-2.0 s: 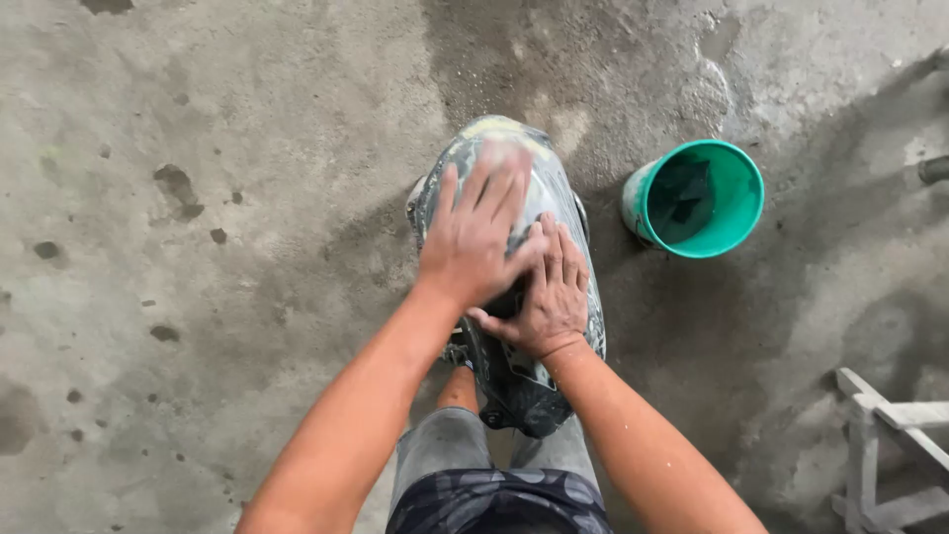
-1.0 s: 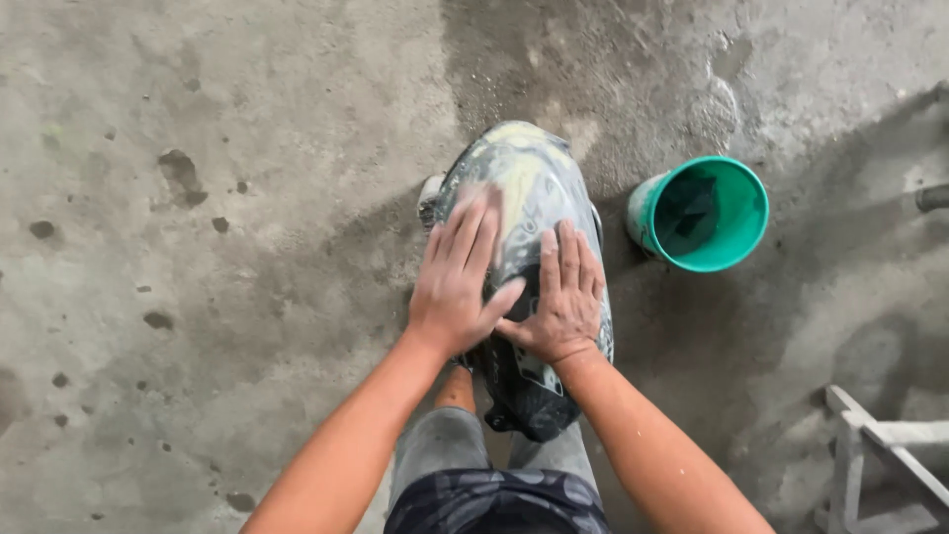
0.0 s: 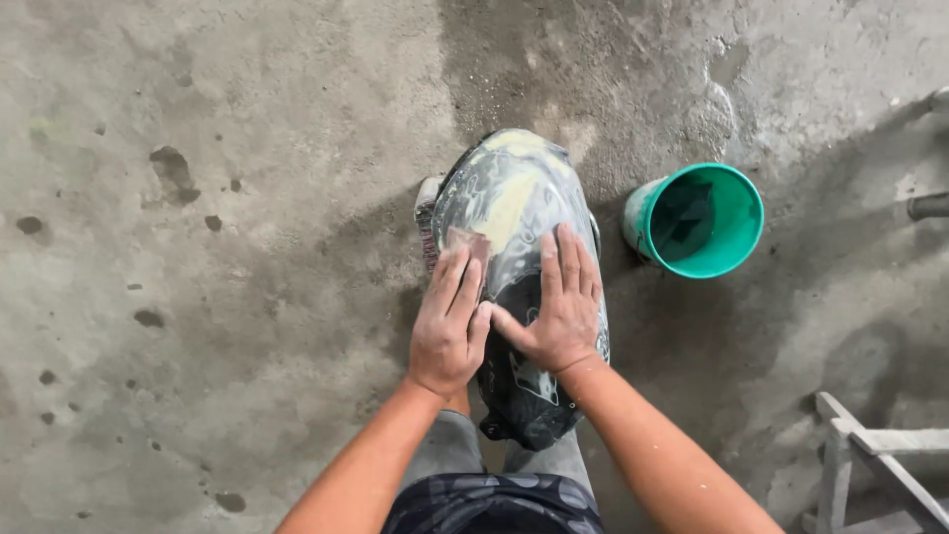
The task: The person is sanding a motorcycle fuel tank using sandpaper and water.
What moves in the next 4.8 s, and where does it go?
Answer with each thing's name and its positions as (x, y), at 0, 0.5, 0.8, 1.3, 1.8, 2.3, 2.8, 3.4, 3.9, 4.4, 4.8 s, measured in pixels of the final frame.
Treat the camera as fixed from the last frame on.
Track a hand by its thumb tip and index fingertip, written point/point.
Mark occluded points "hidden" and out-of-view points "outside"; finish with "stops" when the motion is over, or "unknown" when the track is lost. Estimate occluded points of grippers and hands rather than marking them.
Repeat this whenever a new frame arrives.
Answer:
folded reddish sandpaper: (466, 255) (424, 269) (452, 269) (516, 224) (508, 272) (499, 276) (531, 223) (499, 283) (520, 245) (532, 208) (521, 176)
left hand: (488, 304)/(479, 259) (409, 293)/(407, 261) (463, 292)/(444, 254) (539, 284)/(522, 224) (523, 334)/(509, 277) (521, 331)/(502, 271) (550, 296)/(536, 233) (530, 344)/(506, 281) (547, 304)/(521, 239) (560, 283)/(533, 216) (559, 242)/(525, 170)
right hand: (492, 308)/(551, 235) (479, 331)/(466, 300) (481, 297)/(468, 258) (540, 289)/(572, 240) stops

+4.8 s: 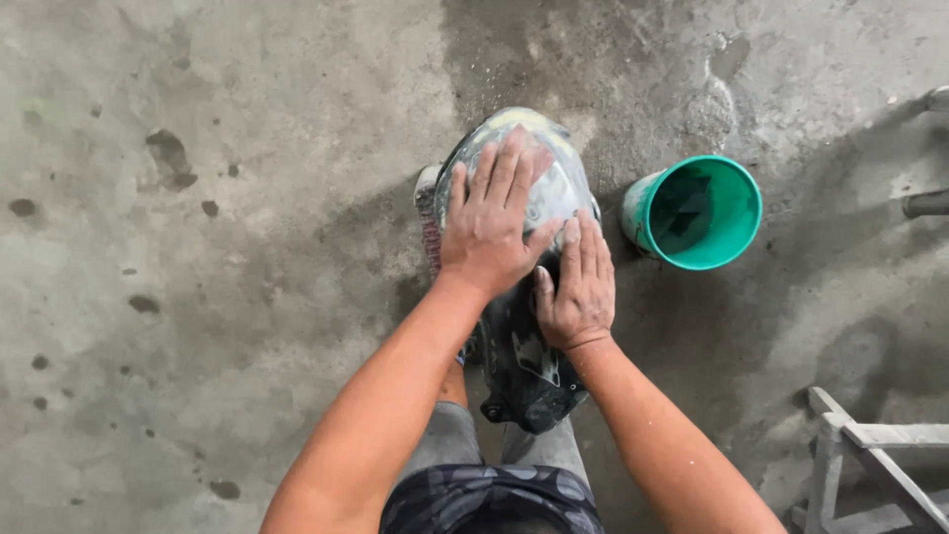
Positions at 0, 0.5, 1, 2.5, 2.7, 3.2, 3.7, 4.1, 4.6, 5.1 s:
folded reddish sandpaper: (520, 156) (513, 188) (507, 234) (530, 139) (513, 209) (511, 242) (505, 233) (496, 240) (513, 187) (538, 147)
left hand: (557, 223)/(524, 150) (556, 257)/(515, 181) (542, 304)/(508, 231) (575, 212)/(539, 135) (553, 279)/(522, 201) (549, 304)/(521, 231) (548, 304)/(502, 233) (545, 305)/(497, 232) (552, 247)/(512, 178) (584, 208)/(555, 137)

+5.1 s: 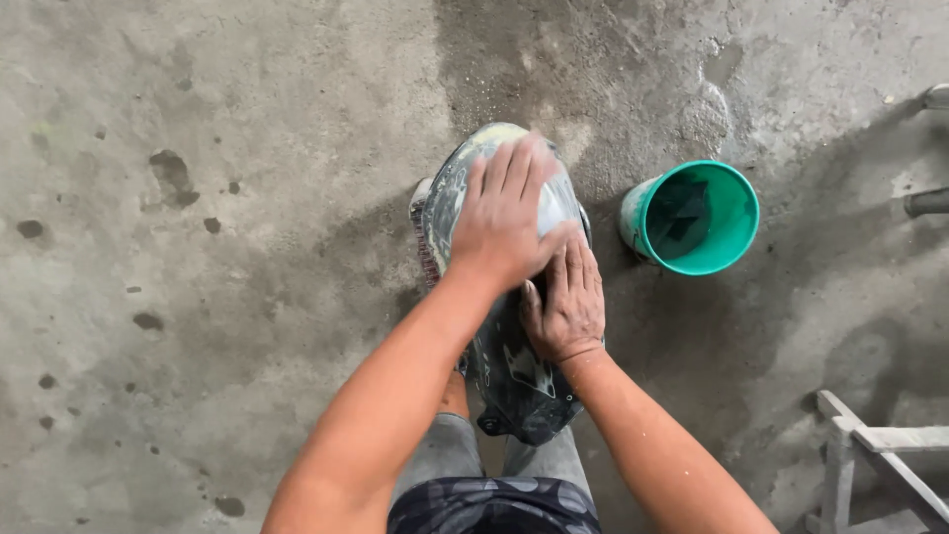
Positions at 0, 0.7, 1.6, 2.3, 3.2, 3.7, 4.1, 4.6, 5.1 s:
folded reddish sandpaper: (528, 160) (481, 262) (392, 257) (510, 210) (522, 226) (491, 273) (494, 258) (507, 251) (513, 221)
left hand: (576, 220)/(546, 151) (474, 295)/(480, 256) (387, 278)/(382, 243) (538, 274)/(517, 217) (551, 291)/(525, 226) (541, 327)/(510, 261) (546, 317)/(512, 250) (545, 310)/(511, 243) (551, 274)/(529, 211)
right hand: (525, 283)/(563, 234) (525, 269)/(558, 218) (480, 334)/(465, 292) (510, 323)/(546, 265) stops

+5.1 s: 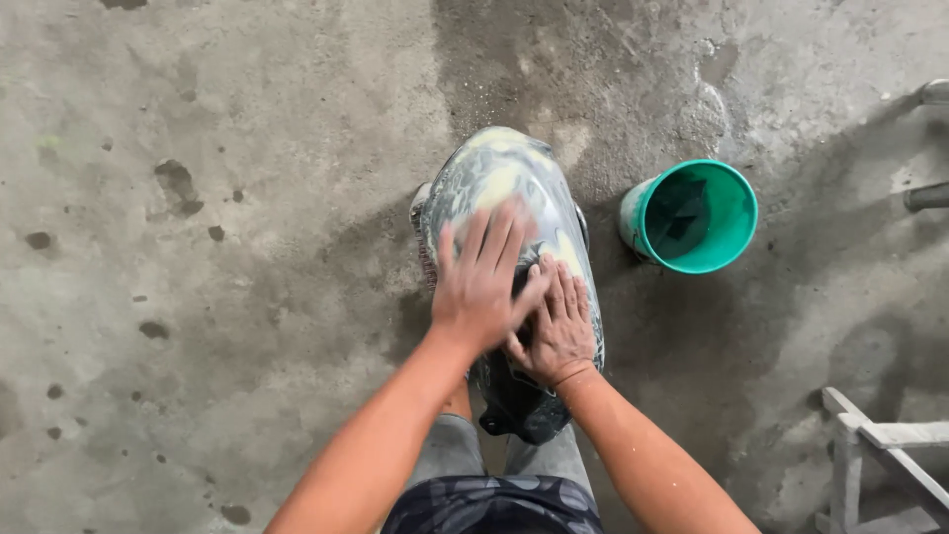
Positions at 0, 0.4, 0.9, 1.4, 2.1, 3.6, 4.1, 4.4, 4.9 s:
folded reddish sandpaper: (507, 224) (495, 242) (508, 200) (492, 187) (435, 283) (570, 289) (566, 295) (570, 296) (571, 277)
left hand: (546, 275)/(522, 213) (529, 301)/(497, 239) (547, 260)/(525, 196) (529, 237)/(501, 176) (439, 311)/(421, 271) (523, 289)/(524, 236) (507, 300)/(451, 257) (522, 207)/(487, 163) (495, 199)/(468, 161)
right hand: (508, 329)/(540, 265) (507, 324)/(535, 266) (502, 332)/(534, 268) (503, 333)/(536, 272) (475, 314)/(458, 276) (566, 291)/(571, 278) (568, 298)/(571, 285) (569, 299)/(572, 287) (568, 280)/(576, 263)

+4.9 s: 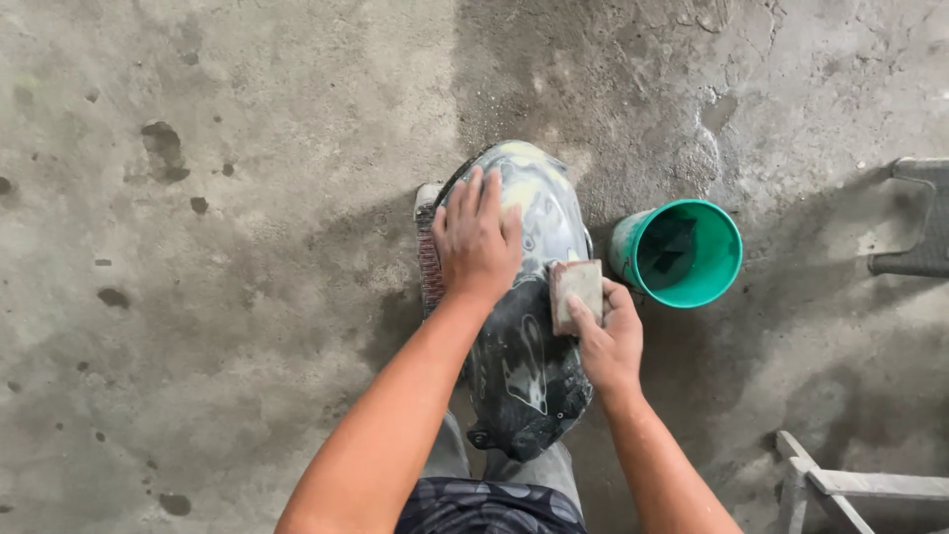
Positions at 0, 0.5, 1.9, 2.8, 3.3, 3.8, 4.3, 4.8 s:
black fuel tank with filler patches: (519, 298) (518, 294) (530, 253) (528, 281) (526, 283) (526, 282) (516, 279) (507, 282)
folded reddish sandpaper: (577, 297) (596, 280) (568, 234) (591, 267) (566, 316) (535, 259) (536, 239) (540, 241)
left hand: (515, 210)/(492, 169) (550, 195)/(534, 155) (533, 201)/(511, 145) (517, 240)/(507, 199) (501, 206)/(479, 175) (483, 208)/(469, 180) (496, 203)/(472, 175) (501, 208)/(473, 179)
right hand: (575, 300)/(583, 283) (594, 286)/(608, 269) (565, 254)/(586, 229) (579, 270)/(590, 240) (545, 341)/(546, 302) (529, 292)/(526, 253) (530, 271)/(526, 238) (532, 267)/(536, 230)

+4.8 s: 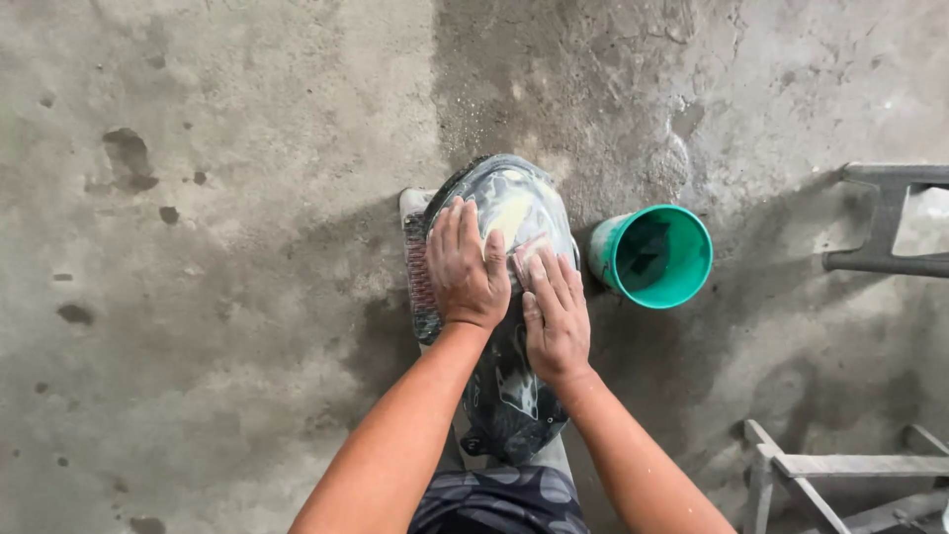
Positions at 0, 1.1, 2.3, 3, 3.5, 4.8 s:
folded reddish sandpaper: (535, 264) (498, 182) (531, 268) (503, 200) (507, 201) (529, 252)
left hand: (498, 232)/(468, 203) (487, 236)/(465, 205) (492, 234)/(465, 208) (495, 231)/(449, 198) (497, 232)/(454, 202) (497, 231)/(448, 197)
right hand: (528, 289)/(532, 254) (500, 215)/(490, 177) (528, 320)/(530, 265) (499, 255)/(496, 202) (504, 253)/(500, 204) (523, 307)/(525, 253)

